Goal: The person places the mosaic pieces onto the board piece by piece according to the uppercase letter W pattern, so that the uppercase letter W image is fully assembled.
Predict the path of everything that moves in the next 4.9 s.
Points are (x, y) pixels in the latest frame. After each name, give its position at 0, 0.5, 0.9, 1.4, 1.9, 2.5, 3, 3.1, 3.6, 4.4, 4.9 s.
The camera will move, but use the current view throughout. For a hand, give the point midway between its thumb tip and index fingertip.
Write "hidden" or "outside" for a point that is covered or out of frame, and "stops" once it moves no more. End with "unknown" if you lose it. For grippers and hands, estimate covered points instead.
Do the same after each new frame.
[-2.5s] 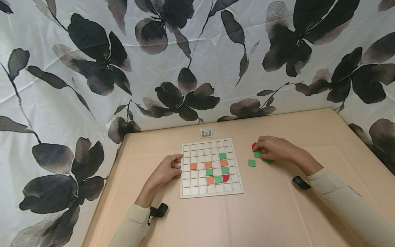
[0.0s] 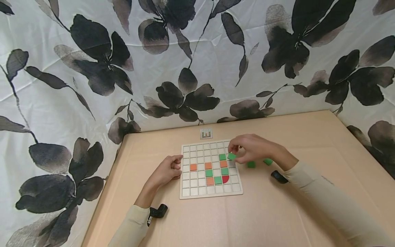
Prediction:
green square tile: (231, 156) (222, 162) (216, 166) (209, 170) (204, 175) (201, 179) (201, 182) stops
right hand: (232, 158) (222, 163) (215, 168) (209, 172) (204, 178) (201, 181) (201, 184) (200, 184) (200, 184) (214, 171) (228, 163)

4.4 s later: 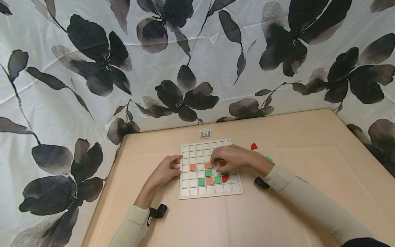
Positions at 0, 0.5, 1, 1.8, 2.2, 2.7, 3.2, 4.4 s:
red quarter-circle tile: (254, 146) hidden hidden (254, 151) (254, 151) (254, 151) (252, 151) (237, 155)
right hand: (214, 170) (228, 162) (240, 156) (254, 152) (254, 152) (254, 152) (252, 153) (237, 156)

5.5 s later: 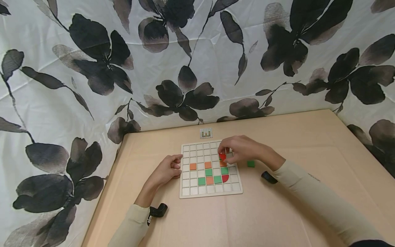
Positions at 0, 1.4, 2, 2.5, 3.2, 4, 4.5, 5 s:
red quarter-circle tile: (222, 156) (206, 166) (200, 172) (197, 176) (194, 181) stops
right hand: (221, 159) (204, 169) (198, 175) (195, 179) (193, 183) (194, 182) (202, 176) (213, 170)

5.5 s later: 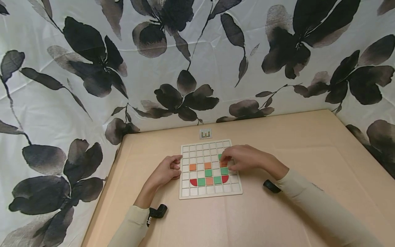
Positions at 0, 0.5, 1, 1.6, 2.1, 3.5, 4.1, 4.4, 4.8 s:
green square tile: (250, 166) (250, 166) (250, 166) (251, 163) (250, 163) (247, 161) (236, 158) (230, 159) (221, 161)
right hand: (225, 167) (238, 165) (249, 164) (253, 164) (251, 165) (247, 163) (237, 159) (230, 161) (221, 162)

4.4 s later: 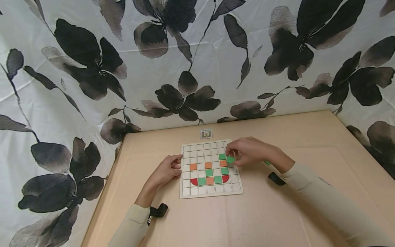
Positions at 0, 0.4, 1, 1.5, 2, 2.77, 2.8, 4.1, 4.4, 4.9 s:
green square tile: (230, 160) (222, 162) (211, 167) (202, 170) (201, 170) (198, 173) stops
right hand: (230, 162) (221, 163) (210, 168) (201, 173) (200, 172) (198, 174) (198, 174) (212, 164) (220, 163) (235, 160)

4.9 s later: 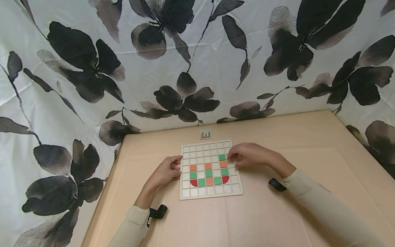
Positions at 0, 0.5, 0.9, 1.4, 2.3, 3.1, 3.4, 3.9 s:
green square tile: hidden hidden hidden (268, 161) (268, 161) (259, 157) (253, 156) (244, 154)
right hand: (232, 165) (244, 165) (255, 164) (265, 162) (269, 163) (259, 159) (253, 158) (244, 156)

